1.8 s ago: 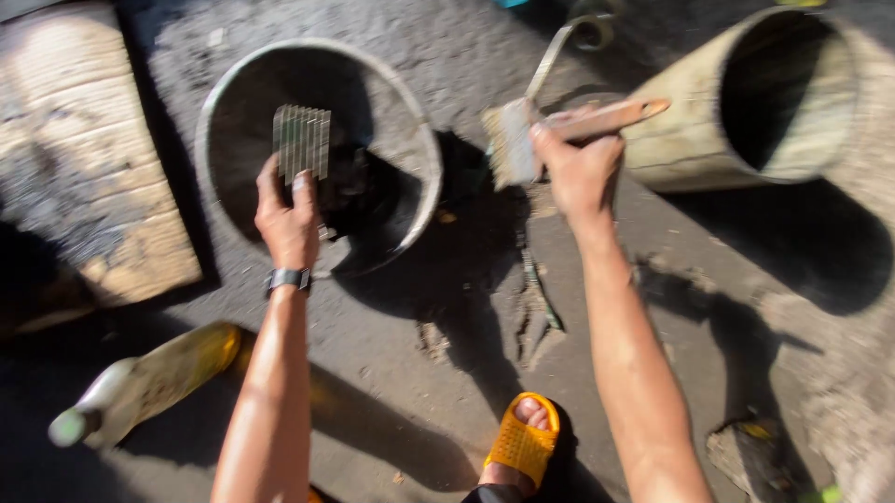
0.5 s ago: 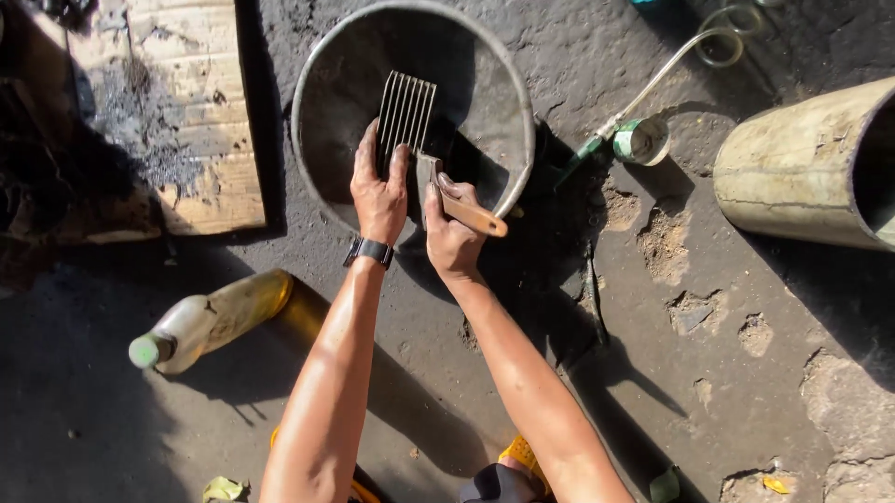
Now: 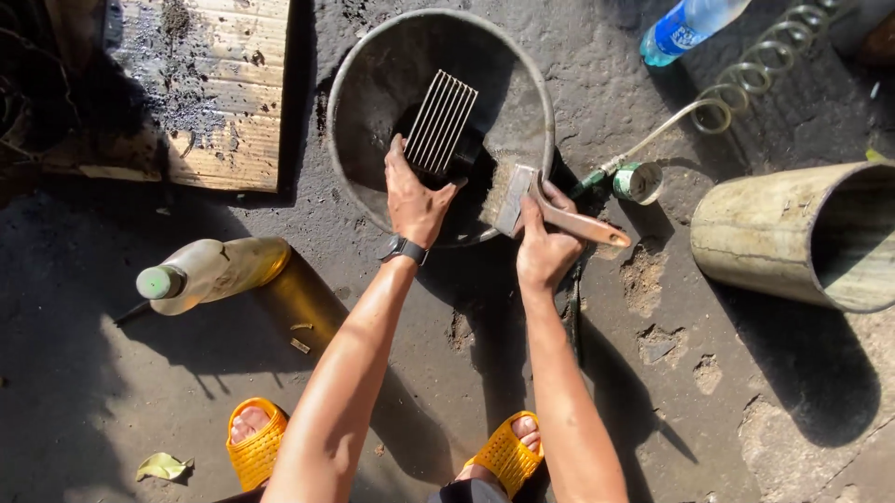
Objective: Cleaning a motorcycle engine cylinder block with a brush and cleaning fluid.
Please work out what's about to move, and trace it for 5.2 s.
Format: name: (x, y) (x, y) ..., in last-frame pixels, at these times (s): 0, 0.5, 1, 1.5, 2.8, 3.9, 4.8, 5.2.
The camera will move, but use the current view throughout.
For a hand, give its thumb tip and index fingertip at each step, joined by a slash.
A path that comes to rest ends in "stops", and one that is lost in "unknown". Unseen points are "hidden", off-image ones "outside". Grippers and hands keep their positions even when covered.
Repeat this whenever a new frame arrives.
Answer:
finned engine cylinder block: (442, 126) (456, 132) (458, 124) (460, 125) (471, 133) (466, 135) (471, 121) (468, 140)
wooden-handled paintbrush: (548, 212) (519, 128) (499, 95) (480, 109) (498, 84) (460, 120) (442, 148) (573, 115)
left hand: (460, 176)/(398, 132) (439, 174)/(423, 121) (456, 174)/(425, 113) (455, 170)/(428, 117) (459, 176)/(438, 119) (459, 174)/(432, 122) (459, 175)/(432, 123) (448, 178)/(436, 124)
right hand: (528, 198)/(543, 187) (509, 132)/(499, 117) (476, 102)/(476, 93) (465, 124)/(460, 115) (481, 89)/(474, 87) (432, 124)/(438, 120) (431, 141)/(429, 137) (548, 119)/(553, 113)

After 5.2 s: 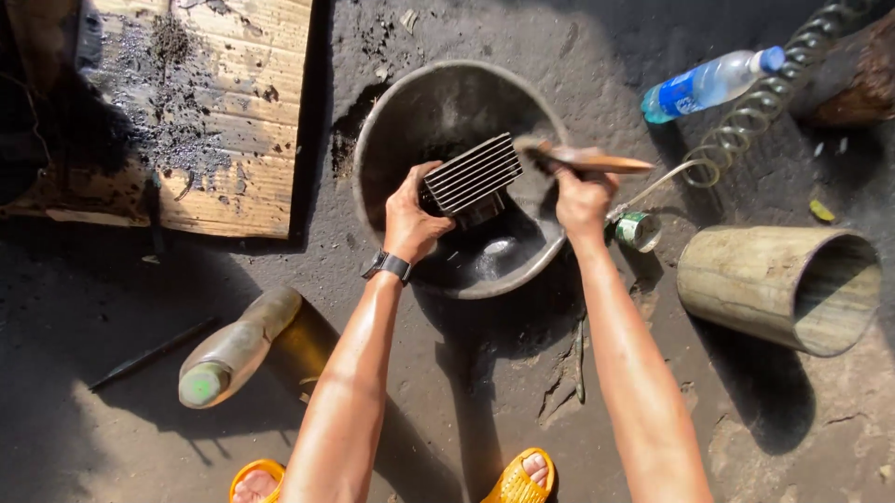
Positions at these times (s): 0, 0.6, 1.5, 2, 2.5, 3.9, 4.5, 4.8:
finned engine cylinder block: (473, 179) (440, 154) (430, 132) (435, 146) (425, 156) (428, 158) (377, 117) (391, 124)
wooden-handled paintbrush: (576, 158) (590, 242) (592, 261) (613, 265) (490, 211) (656, 278) (672, 245) (600, 196)
round metal basin: (463, 179) (463, 179) (463, 179) (463, 179) (463, 179) (463, 179) (470, 140) (487, 144)
left hand: (451, 217)/(440, 161) (450, 196)/(421, 119) (470, 155)/(425, 126) (405, 147)/(420, 136) (394, 163)/(418, 151) (464, 204)/(465, 206) (440, 156)/(446, 114) (317, 102)/(323, 60)
right hand: (550, 160)/(557, 155) (570, 233)/(575, 266) (579, 254)/(568, 257) (586, 251)/(596, 244) (493, 212)/(499, 214) (641, 256)/(656, 258) (663, 234)/(667, 232) (594, 189)/(575, 194)

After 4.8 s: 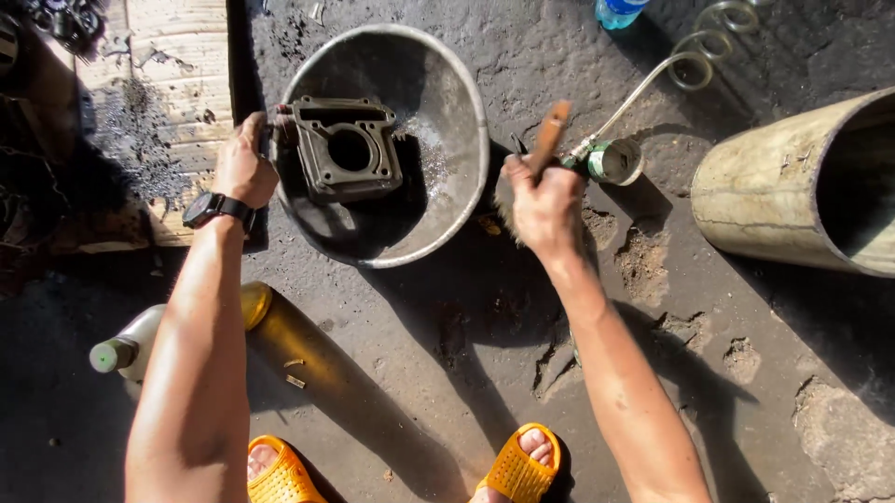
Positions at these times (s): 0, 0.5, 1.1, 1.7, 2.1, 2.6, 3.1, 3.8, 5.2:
finned engine cylinder block: (344, 149) (347, 174) (374, 185) (385, 202) (390, 196) (399, 196) (406, 186) (415, 185) (415, 181)
wooden-handled paintbrush: (537, 161) (502, 180) (644, 172) (643, 182) (641, 176) (682, 165) (461, 159) (452, 155) (430, 177)
round metal basin: (380, 145) (380, 159) (394, 174) stops
small green tin can: (614, 161) (614, 161) (614, 161) (614, 161) (627, 202) (612, 185) stops
left hand: (266, 153)/(262, 117) (293, 166)/(281, 156) (340, 181)/(328, 152) (355, 231)/(346, 165) (379, 235)/(348, 176) (383, 233)/(354, 176) (386, 220)/(359, 167) (393, 218)/(365, 166) (398, 216)/(367, 165)
right hand: (522, 155)/(512, 167) (492, 189)/(497, 202) (622, 158)/(616, 168) (653, 193)/(653, 182) (649, 185)/(644, 176) (670, 184)/(683, 161) (444, 183)/(443, 165) (454, 146)/(437, 147) (420, 184)/(423, 183)

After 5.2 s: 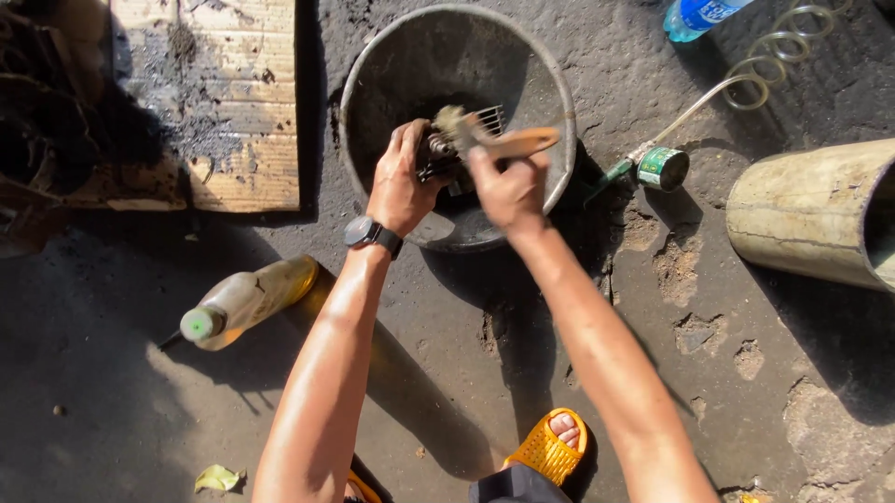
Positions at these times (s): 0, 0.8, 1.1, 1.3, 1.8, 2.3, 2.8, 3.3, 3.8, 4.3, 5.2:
wooden-handled paintbrush: (492, 141) (497, 96) (537, 116) (460, 183) (476, 194) (454, 217) (528, 174) (476, 166) (482, 162) (560, 144) (480, 170)
left hand: (446, 179)/(425, 120) (441, 177)/(410, 123) (441, 175)/(402, 117) (445, 179)/(404, 116) (439, 186)/(407, 123) (440, 178)/(405, 125) stops
right hand: (482, 147)/(483, 146) (485, 104)/(475, 94) (523, 120)/(519, 117) (460, 188)/(459, 179) (487, 191)/(483, 182) (458, 202)/(462, 202) (499, 168)/(516, 140) (457, 163)/(459, 142) (472, 148)/(483, 131) (531, 144)/(533, 130) (468, 164)/(456, 162)

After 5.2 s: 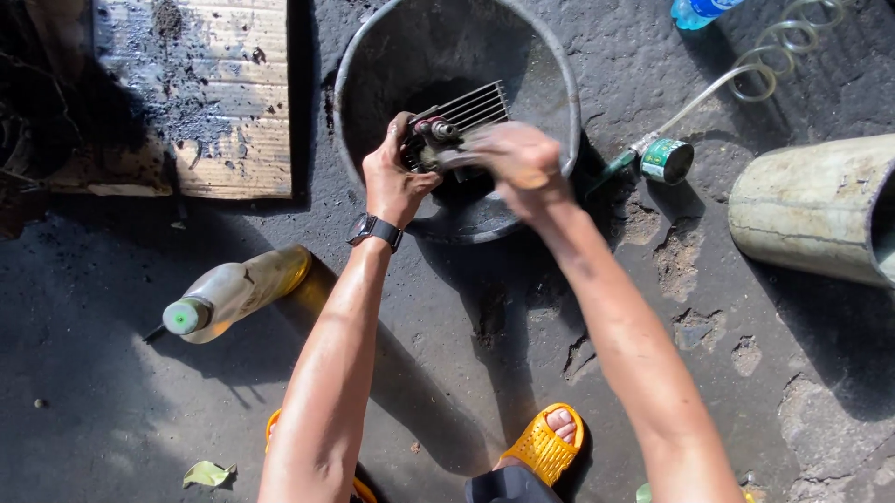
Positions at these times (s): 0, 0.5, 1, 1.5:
finned engine cylinder block: (457, 130) (464, 124) (461, 136) (471, 146)
wooden-handled paintbrush: (492, 158) (438, 177) (548, 119) (617, 84)
right hand: (480, 151)/(468, 148) (446, 170)/(441, 161) (541, 118)/(527, 111) (576, 85)/(590, 70)

